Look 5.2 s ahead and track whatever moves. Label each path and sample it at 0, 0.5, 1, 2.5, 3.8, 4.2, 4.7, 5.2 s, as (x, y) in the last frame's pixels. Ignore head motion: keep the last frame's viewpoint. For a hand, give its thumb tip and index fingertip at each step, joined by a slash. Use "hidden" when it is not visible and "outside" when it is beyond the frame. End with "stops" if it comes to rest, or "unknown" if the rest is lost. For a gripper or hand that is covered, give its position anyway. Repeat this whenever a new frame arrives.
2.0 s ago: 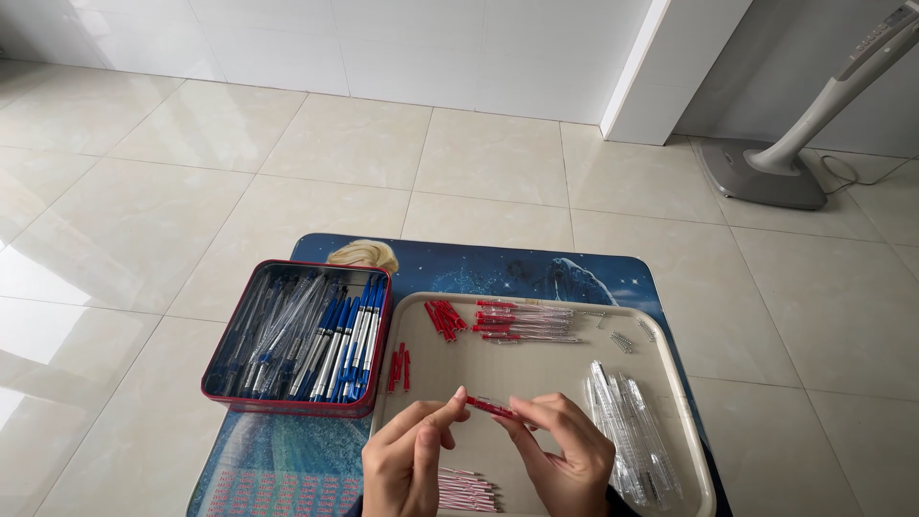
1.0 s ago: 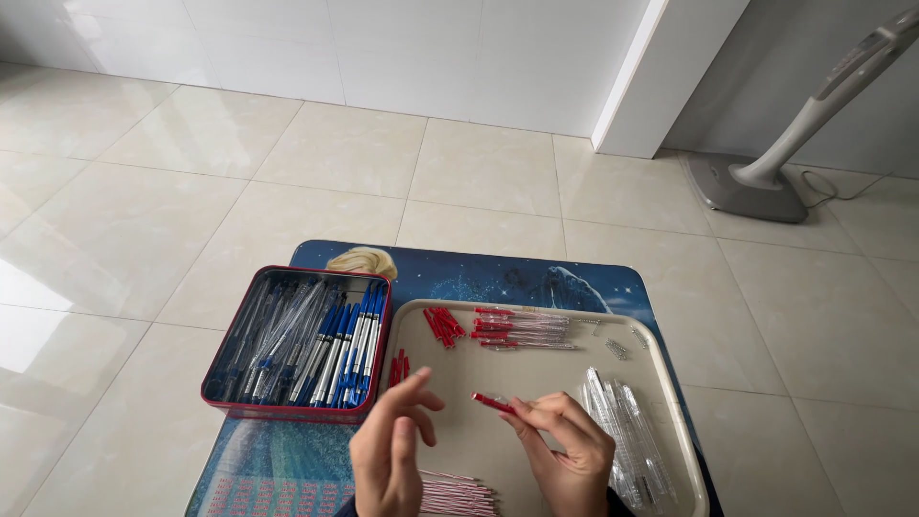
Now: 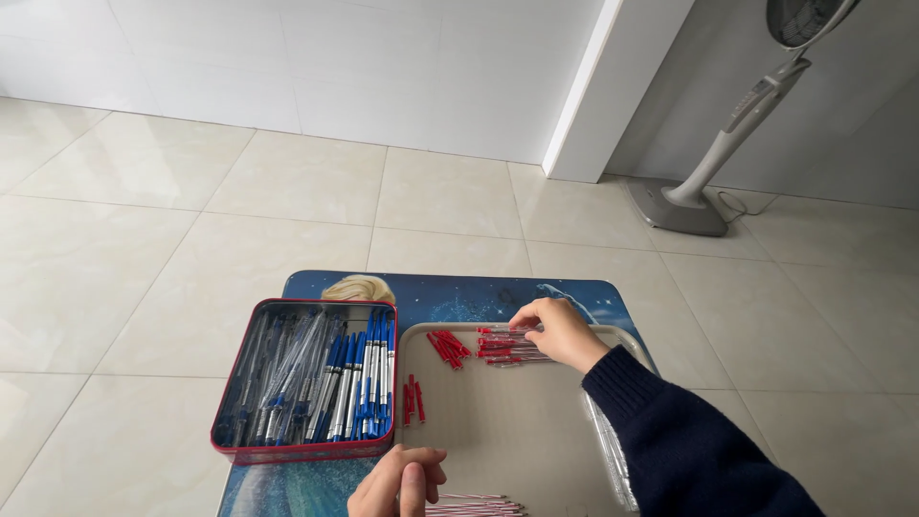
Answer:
thin red pen refill: hidden hidden hidden (550, 455) (548, 471) (543, 476) (544, 476) (558, 467)
clear plastic pen barrel: hidden hidden hidden hidden (648, 419) (658, 436) (651, 415) (617, 461)
left hand: (413, 460)/(441, 464) (471, 488)/(467, 492) (455, 490)/(454, 477) (533, 481)/(555, 450) (550, 496)/(565, 467) (546, 491)/(555, 467) (540, 491)/(552, 472) (533, 486)/(552, 474)
right hand: (534, 336)/(515, 327) (534, 407)/(528, 403) (651, 349)/(648, 347) (601, 430)/(579, 418) (653, 426)/(646, 410) (659, 437)/(657, 432) (653, 422)/(653, 413) (632, 476)/(625, 455)

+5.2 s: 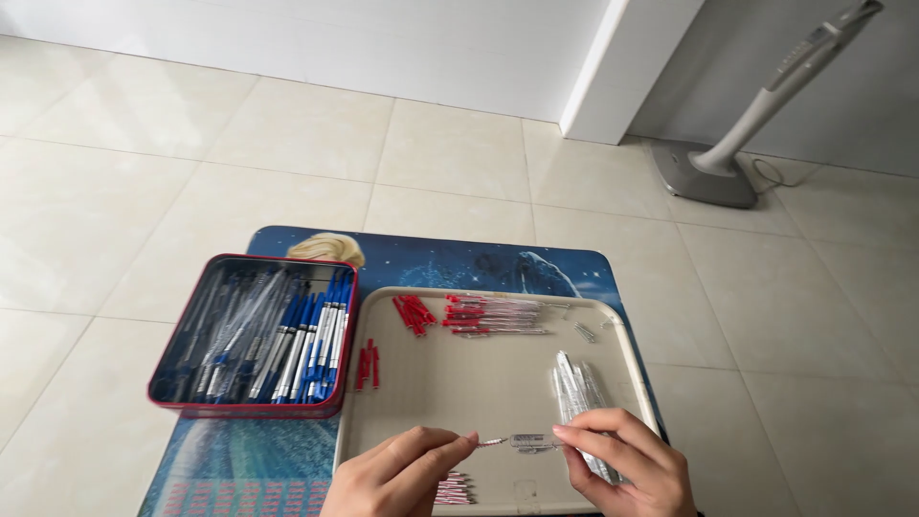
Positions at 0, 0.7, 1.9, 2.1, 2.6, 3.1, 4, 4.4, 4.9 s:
clear plastic pen barrel: (553, 441) (530, 448) (504, 454) (496, 453) (519, 412) (475, 408) (475, 415) stops
red pen plunger: hidden hidden hidden hidden hidden (365, 360) (421, 407) (430, 404) (434, 407)
left hand: (451, 461)/(472, 451) (433, 469)/(458, 453) (457, 463)/(460, 443) (450, 460)/(459, 439) (384, 385)/(380, 373) (370, 391)/(375, 379) (402, 397)/(413, 401) (406, 401)/(418, 400) (408, 410)/(423, 404)
right hand: (568, 457)/(560, 436) (543, 468)/(534, 446) (520, 476)/(508, 453) (504, 469)/(498, 451) (513, 428)/(511, 409) (474, 424)/(470, 408) stops

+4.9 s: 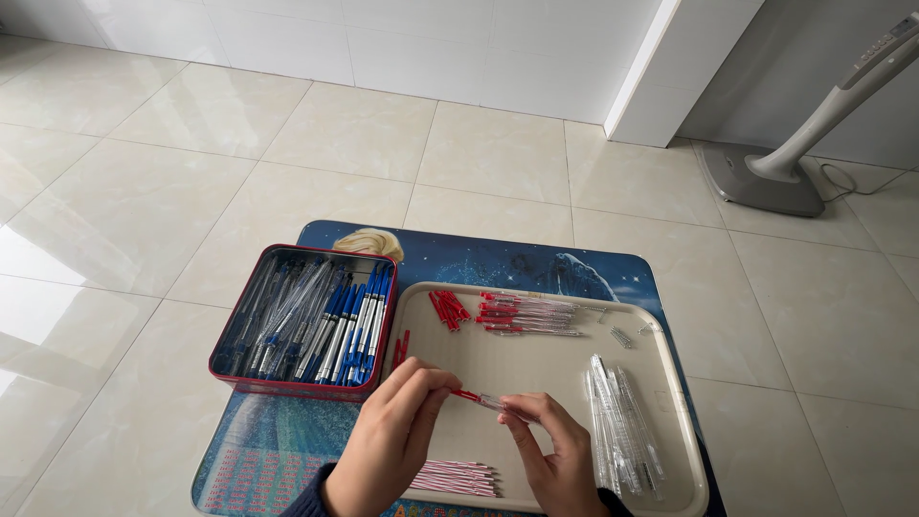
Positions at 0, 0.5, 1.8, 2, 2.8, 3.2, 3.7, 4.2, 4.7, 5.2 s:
clear plastic pen barrel: (511, 409) (511, 410) (514, 410) (509, 412) (508, 411) (509, 418) (511, 410) (518, 303) (508, 298) hidden
red pen plunger: (467, 395) (475, 393) (491, 402) (489, 405) (488, 402) (488, 412) (490, 402) hidden hidden hidden
left hand: (442, 395)/(457, 391) (453, 404)/(458, 388) (465, 408)/(474, 397) (463, 411)/(470, 389) (463, 409)/(468, 389) (468, 413)/(466, 383) (449, 408)/(449, 379) (399, 384)/(404, 381) (402, 395)/(402, 386) (438, 467)/(432, 458)
right hand: (503, 423)/(502, 405) (505, 424)/(514, 395) (505, 424)/(516, 395) (507, 427)/(509, 407) (506, 428)/(521, 395) (509, 433)/(507, 416) (514, 427)/(521, 394) (524, 313)/(519, 308) (554, 311)/(553, 299) (681, 327)/(676, 317)

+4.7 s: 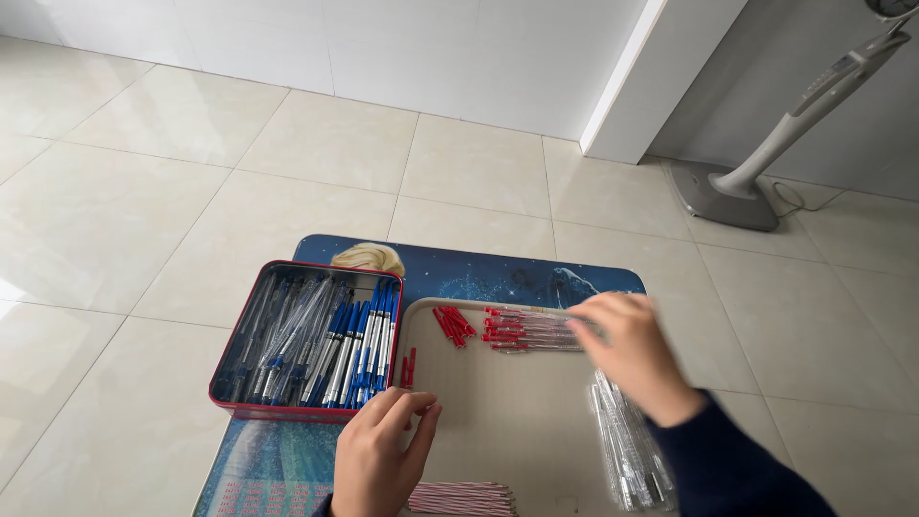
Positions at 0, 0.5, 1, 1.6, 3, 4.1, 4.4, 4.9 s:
thin red pen refill: hidden hidden hidden (458, 464) (559, 488) (548, 488) (542, 493) (541, 483)
clear plastic pen barrel: hidden hidden hidden hidden hidden (645, 426) (599, 421) (581, 424)
left hand: (434, 415)/(433, 406) (460, 487)/(454, 479) (450, 475)/(441, 466) (445, 464)/(444, 455) (548, 514)/(564, 490) (533, 505)/(551, 492) (526, 515)/(546, 498) (515, 514)/(538, 494)
right hand: (575, 328)/(573, 316) (687, 340)/(682, 331) (655, 342)/(650, 330) (646, 328)/(643, 327) (586, 477)/(583, 458) (636, 441)/(615, 435) (602, 432)/(583, 419) (587, 431)/(569, 417)

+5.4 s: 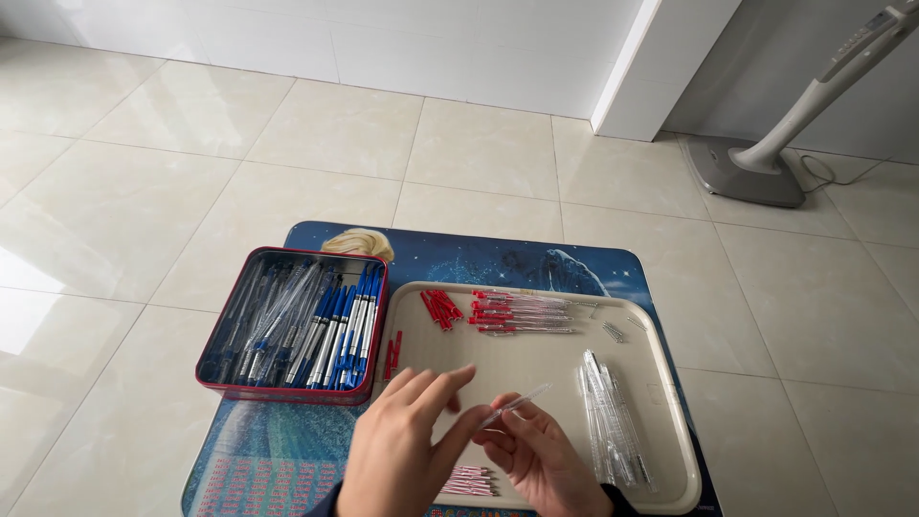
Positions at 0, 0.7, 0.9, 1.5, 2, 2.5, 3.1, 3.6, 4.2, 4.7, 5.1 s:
clear plastic pen barrel: (510, 406) (534, 398) (530, 399) (536, 394) (532, 395) (529, 402) (537, 423) (530, 437) (534, 426) (525, 436) (537, 424)
red pen plunger: (389, 360) (426, 365) (433, 366) (425, 375) (469, 409) (475, 413) (500, 437) (478, 447) (501, 441) (475, 458) (500, 432)
red pen plunger: (396, 350) (406, 341) (468, 353) stops
left hand: (487, 419)/(472, 372) (397, 372)/(396, 371) (423, 391)/(428, 378) (405, 400)/(411, 394) (444, 433)/(451, 425) (453, 433)/(462, 424) (479, 449)/(486, 437) (496, 461)/(499, 448) (488, 457)/(497, 441) (503, 471)/(498, 457) (481, 445)/(492, 427)
right hand: (513, 413)/(497, 402) (539, 406)/(525, 392) (537, 405)/(523, 392) (538, 403)/(522, 388) (528, 404)/(515, 386) (518, 412)/(505, 400) (524, 433)/(511, 425) (501, 452)/(498, 444) (520, 438)/(506, 432) (506, 451)/(495, 440) (515, 439)/(505, 429)

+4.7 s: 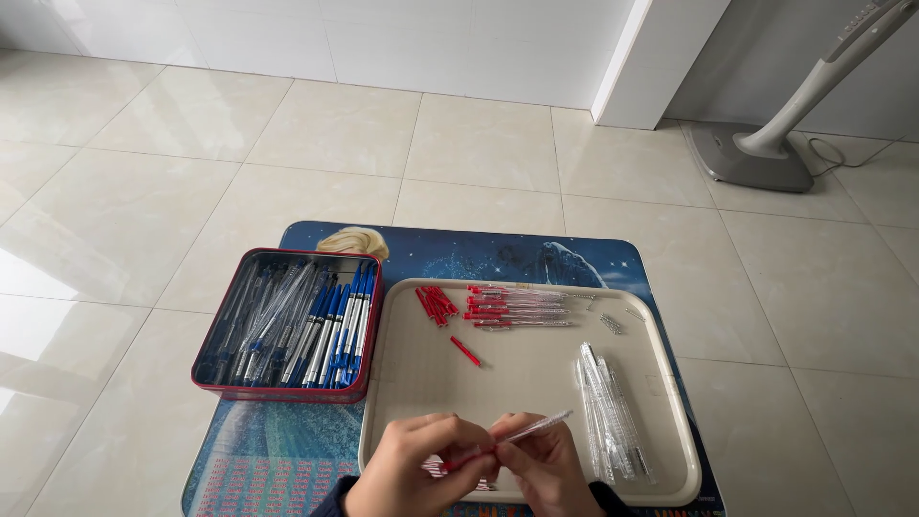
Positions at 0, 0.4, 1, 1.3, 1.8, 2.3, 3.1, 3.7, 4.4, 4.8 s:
clear plastic pen barrel: (517, 435) (528, 423) (528, 415) (503, 297) (509, 289) hidden hidden hidden hidden hidden
red pen plunger: (467, 458) (492, 432) (490, 423) hidden hidden hidden hidden hidden hidden hidden
thin red pen refill: hidden hidden hidden hidden hidden hidden hidden (454, 409) (470, 423) (536, 454)
small metal spring: hidden hidden hidden hidden hidden hidden hidden (631, 311) (600, 342) (559, 420)
left hand: (493, 472)/(488, 457) (470, 445)/(482, 427) (478, 429)/(482, 423) (474, 317)/(478, 316) (471, 291)/(481, 288) (459, 368)/(467, 363) (429, 478)/(422, 477) (444, 425)/(433, 427) (462, 440)/(480, 410) (522, 475)/(543, 455)
right hand: (499, 450)/(488, 440) (509, 438)/(498, 428) (501, 427)/(490, 415) (508, 410)/(493, 385) (507, 408)/(492, 394) (508, 415)/(495, 408) (518, 411)/(506, 415) (633, 318)/(630, 313) (605, 353)/(590, 326) (568, 407)/(553, 388)

